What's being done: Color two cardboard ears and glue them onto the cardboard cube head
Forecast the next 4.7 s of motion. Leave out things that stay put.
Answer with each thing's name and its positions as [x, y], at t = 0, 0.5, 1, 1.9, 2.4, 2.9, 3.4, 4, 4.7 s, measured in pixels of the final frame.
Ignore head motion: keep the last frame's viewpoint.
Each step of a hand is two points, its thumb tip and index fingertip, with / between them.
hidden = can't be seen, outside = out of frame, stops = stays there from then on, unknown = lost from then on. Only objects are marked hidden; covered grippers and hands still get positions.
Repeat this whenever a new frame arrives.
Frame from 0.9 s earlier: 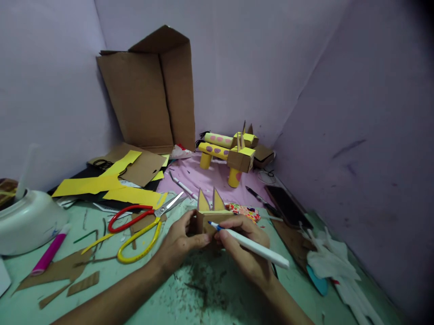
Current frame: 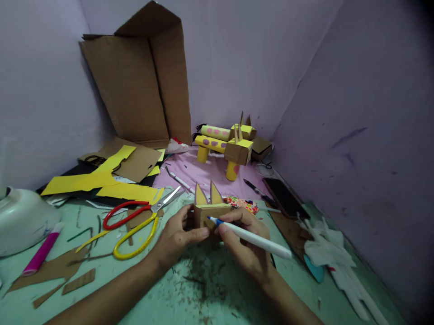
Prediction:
cardboard cube head with pointed ears: [210, 218] [211, 218] [211, 218] [211, 219] [211, 220] [215, 225] stops
white marker with blue tip: [251, 237] [254, 234] [251, 240] [252, 240] [252, 240] [264, 248] [255, 255] [266, 223] [273, 263]
left hand: [210, 229]/[205, 206] [211, 230]/[205, 207] [212, 233]/[209, 211] [212, 232]/[211, 212] [212, 234]/[210, 211] [209, 241]/[211, 208] [210, 240]/[210, 207] [208, 250]/[204, 204] [210, 239]/[208, 209]
right hand: [221, 225]/[220, 226] [225, 223]/[224, 224] [219, 225]/[220, 228] [220, 223]/[224, 229] [221, 223]/[224, 228] [232, 234]/[236, 241] [223, 239]/[226, 245] [239, 209]/[245, 196] [244, 239]/[220, 228]

